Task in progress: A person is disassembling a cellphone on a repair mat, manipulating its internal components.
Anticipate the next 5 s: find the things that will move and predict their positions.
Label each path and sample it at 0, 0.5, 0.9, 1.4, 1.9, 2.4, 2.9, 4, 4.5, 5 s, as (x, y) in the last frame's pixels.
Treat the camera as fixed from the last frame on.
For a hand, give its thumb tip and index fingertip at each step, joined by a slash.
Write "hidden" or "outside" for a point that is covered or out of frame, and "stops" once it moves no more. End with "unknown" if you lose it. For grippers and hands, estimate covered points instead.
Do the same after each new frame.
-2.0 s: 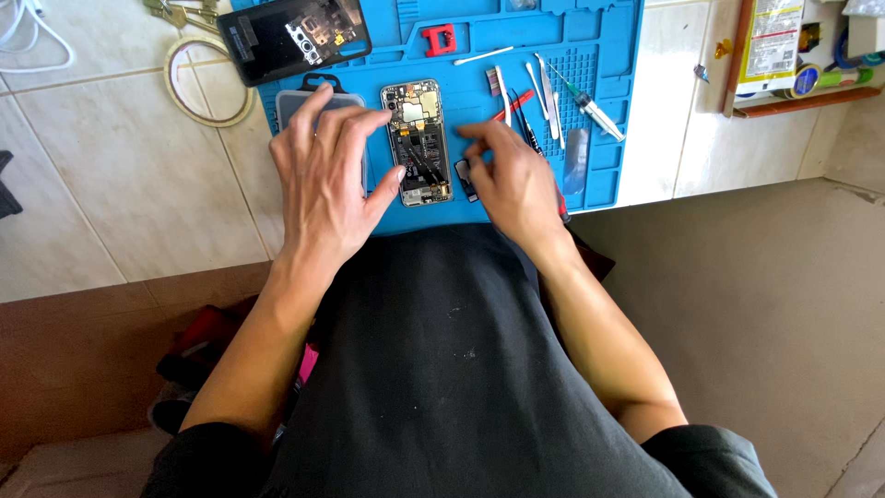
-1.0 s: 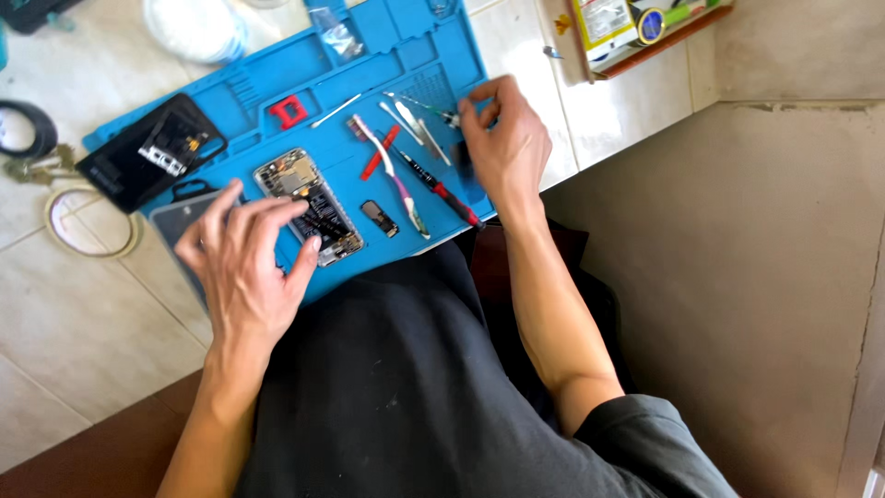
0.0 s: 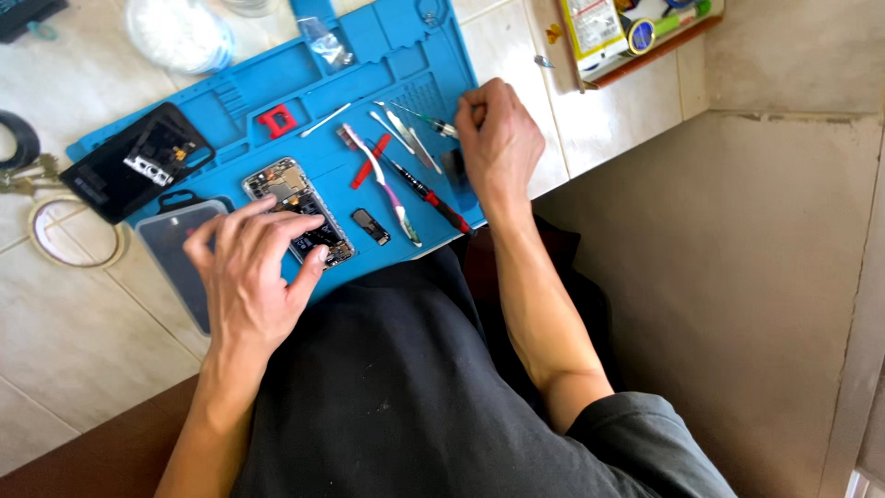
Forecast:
thin black antenna cable: hidden hidden hidden (337, 287) (322, 287) (310, 273) (307, 264) (278, 287) (265, 364) (237, 385)
left hand: (323, 239)/(318, 219) (348, 229)/(341, 208) (339, 246)/(337, 217) (305, 298)/(310, 289) (310, 328)/(317, 328) (276, 325)/(302, 314) (292, 335)/(295, 315) (292, 354)/(282, 361) (212, 389)/(235, 348) (195, 380)/(214, 352)
right hand: (472, 108)/(476, 111) (472, 117)/(477, 123) (436, 164)/(444, 168) (363, 296)/(368, 299) (340, 290)/(320, 276) (314, 284)/(319, 273) (302, 280)/(322, 282) (270, 295)/(300, 292) (265, 405)/(292, 380) (259, 404)/(288, 384)

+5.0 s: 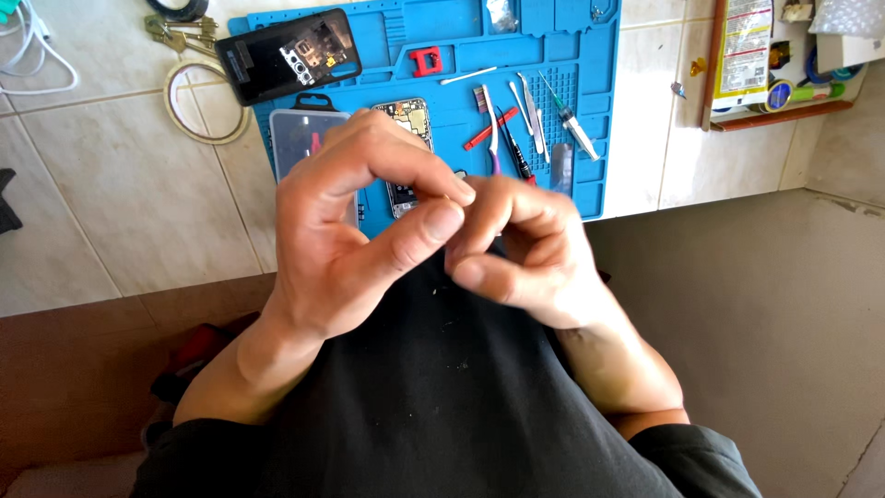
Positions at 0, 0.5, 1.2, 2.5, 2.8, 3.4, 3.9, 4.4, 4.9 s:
opened smartphone with exposed internals: (405, 149) (405, 149) (407, 160) (419, 212) (395, 241) (381, 240) (371, 235) (373, 234) (417, 220)
thin black antenna cable: (456, 235) hidden hidden (485, 214) (470, 239) (462, 238) (437, 249) (443, 228) (446, 209)
left hand: (453, 207)/(457, 195) (450, 162)/(454, 156) (407, 182)/(375, 135) (423, 220)/(409, 165) (398, 245)/(377, 171) (399, 240)/(358, 168) (405, 230)/(329, 125) (366, 205)/(293, 187) (364, 189)/(376, 157)
right hand: (461, 263)/(478, 258) (455, 177)/(471, 176) (442, 159)/(440, 158) (494, 202)/(500, 203) (488, 248)/(503, 245) (464, 257)/(481, 257) (436, 249)/(460, 259) (443, 240)/(459, 250) (444, 217)/(457, 221)

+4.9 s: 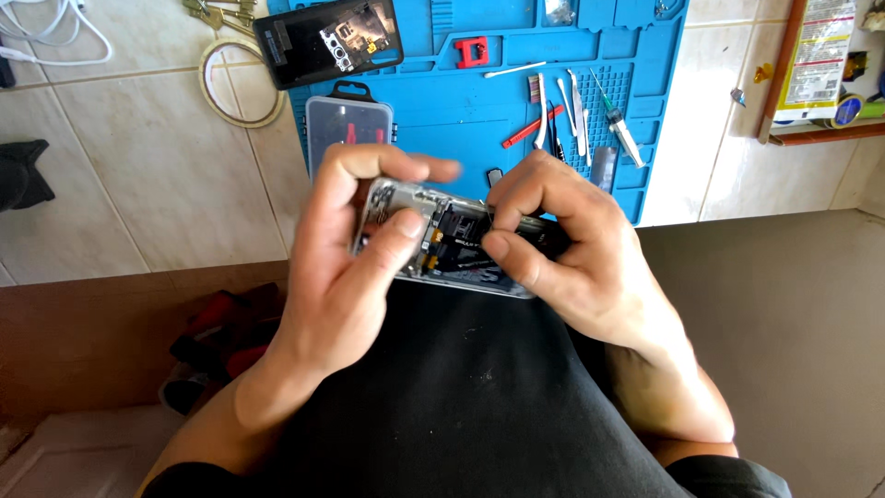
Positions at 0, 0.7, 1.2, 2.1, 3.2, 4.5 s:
opened smartphone with exposed internals: (460, 241) (467, 237) (475, 240) (463, 207) (461, 208) (455, 208)
left hand: (412, 211)/(423, 172) (460, 221)/(438, 200) (466, 224)/(461, 218) (452, 193)/(442, 167) (450, 195)/(442, 176) (445, 198)/(438, 183)
right hand: (488, 237)/(500, 241) (486, 224)/(495, 227) (485, 234)/(497, 235) (465, 187)/(474, 190) (464, 193)/(473, 199) (461, 200)/(469, 207)

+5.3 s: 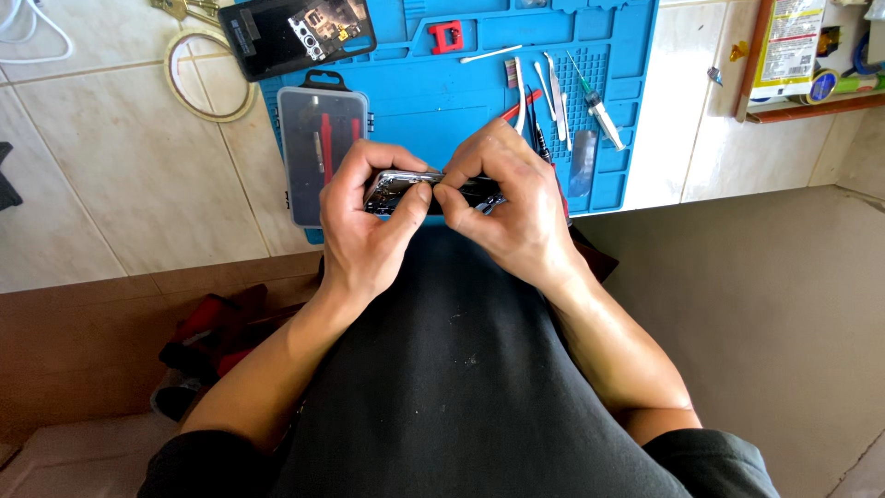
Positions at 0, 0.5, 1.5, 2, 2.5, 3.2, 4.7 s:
opened smartphone with exposed internals: (434, 194) (431, 197) (441, 229) (444, 253) (444, 250) (438, 238) (427, 236)
left hand: (421, 184)/(415, 170) (415, 184)/(408, 171) (396, 204)/(389, 179) (378, 235)/(379, 204) (380, 242)/(375, 205) (380, 240)/(370, 204) (369, 242)/(360, 207)
right hand: (438, 187)/(450, 196) (438, 195)/(444, 196) (559, 184)/(535, 166) (575, 248)/(551, 202) (554, 248)/(554, 196) (549, 219)/(546, 182) (534, 217)/(548, 178)

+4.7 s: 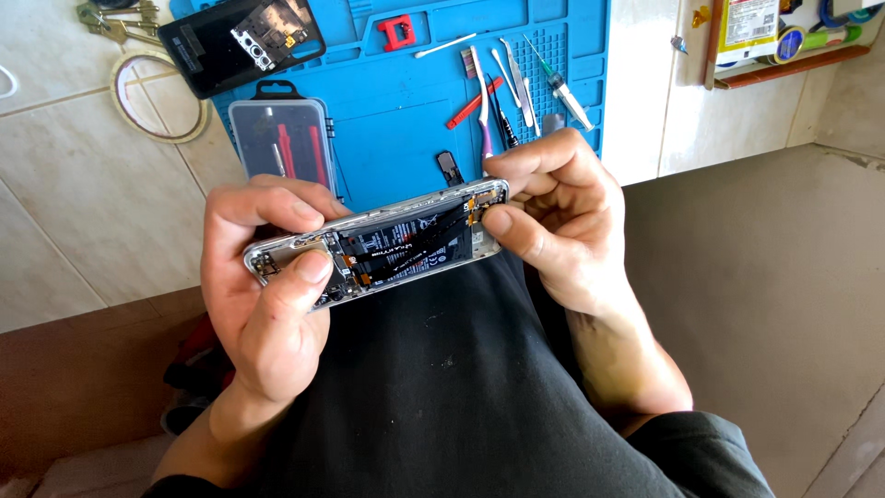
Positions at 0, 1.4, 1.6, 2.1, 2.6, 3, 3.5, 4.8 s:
opened smartphone with exposed internals: (378, 245) (375, 242) (376, 242) (377, 241) (378, 244) (377, 244) (374, 247) (384, 173)
left hand: (313, 259)/(303, 223) (311, 250)/(296, 217) (315, 255)/(298, 223) (318, 253)/(305, 223) (317, 250)/(300, 220) (317, 250)/(300, 220) (312, 253)/(294, 223) (344, 159)/(308, 47)
right hand: (490, 213)/(499, 172) (492, 212)/(497, 179) (492, 207)/(497, 179) (488, 204)/(498, 181) (492, 207)/(497, 182) (494, 207)/(498, 186) (490, 215)/(497, 185) (480, 238)/(483, 204)

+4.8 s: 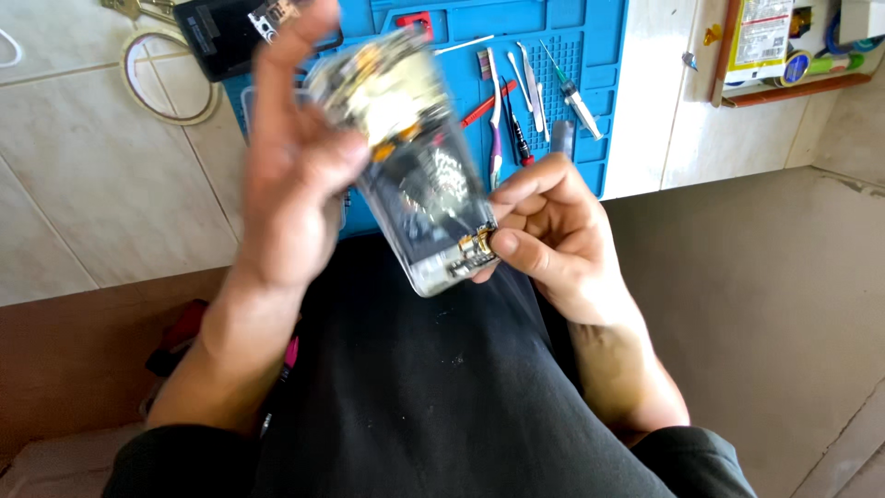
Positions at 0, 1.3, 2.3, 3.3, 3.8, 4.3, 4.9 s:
opened smartphone with exposed internals: (408, 166) (453, 132) (458, 123) (457, 131) (454, 131) (457, 137) (463, 140)
left hand: (372, 149)/(341, 35) (412, 251)/(426, 161) (395, 230)/(383, 97) (399, 242)/(386, 101) (399, 239)/(387, 98) (397, 244)/(380, 101) (400, 263)/(371, 123)
right hand: (498, 238)/(501, 204) (450, 248)/(470, 188) (447, 227)/(454, 148) (426, 250)/(444, 177) (437, 232)/(440, 173) (429, 245)/(445, 188) (438, 259)/(456, 193)

